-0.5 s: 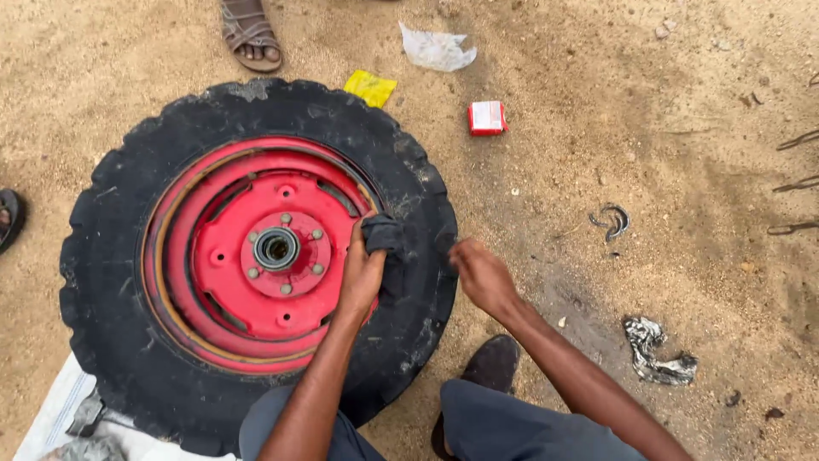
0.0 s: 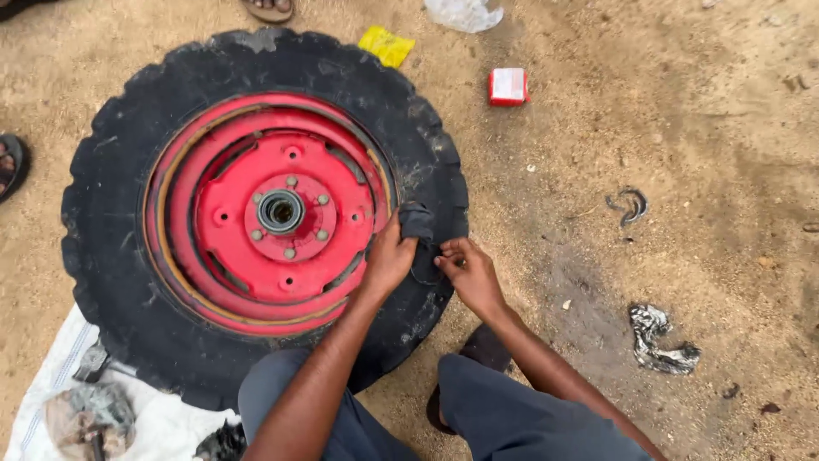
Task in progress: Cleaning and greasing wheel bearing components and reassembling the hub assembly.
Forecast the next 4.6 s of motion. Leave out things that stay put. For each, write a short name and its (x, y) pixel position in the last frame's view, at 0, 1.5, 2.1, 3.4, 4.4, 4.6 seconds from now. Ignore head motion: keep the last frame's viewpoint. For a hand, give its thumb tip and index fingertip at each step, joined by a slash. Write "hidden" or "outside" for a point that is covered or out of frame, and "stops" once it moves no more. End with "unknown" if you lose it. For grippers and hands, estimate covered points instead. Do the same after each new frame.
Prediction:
dark grey cloth rag: (420, 237) (415, 229) (400, 227) (432, 238) (425, 237) (403, 240)
thin metal seal ring: hidden (438, 226) (435, 215) (401, 208) (393, 213) (404, 215)
left hand: (414, 224)/(410, 206) (418, 232)/(422, 217) (380, 210)/(395, 208) (383, 223)/(390, 203) (381, 221)/(385, 207) (388, 230)/(394, 209)
right hand: (439, 261)/(442, 247) (447, 243)/(442, 240) (437, 243)/(435, 238) (473, 227)/(465, 230) (455, 220)/(445, 213) (419, 240)/(413, 234)

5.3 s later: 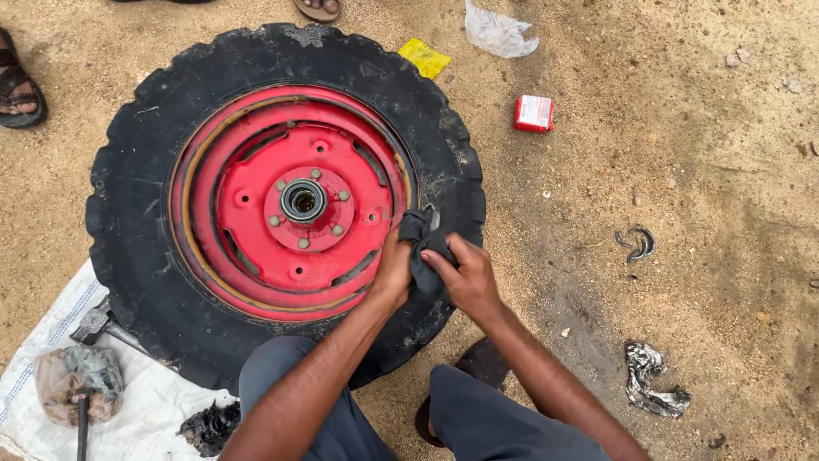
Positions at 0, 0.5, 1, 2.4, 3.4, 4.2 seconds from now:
dark grey cloth rag: (426, 250) (438, 250) (451, 238) (440, 250) (452, 256) (425, 264)
thin metal seal ring: (429, 219) (441, 218) (425, 212) hidden hidden (547, 208)
left hand: (415, 238)/(425, 225) (423, 237)/(435, 225) (421, 237)/(436, 216) (432, 246)/(441, 229) (451, 246)/(463, 230) (400, 261)/(414, 233)
right hand: (427, 254)/(438, 255) (440, 242)/(439, 244) (472, 232)/(465, 222) (446, 291)/(455, 223) (482, 260)/(463, 235) (586, 216)/(536, 183)

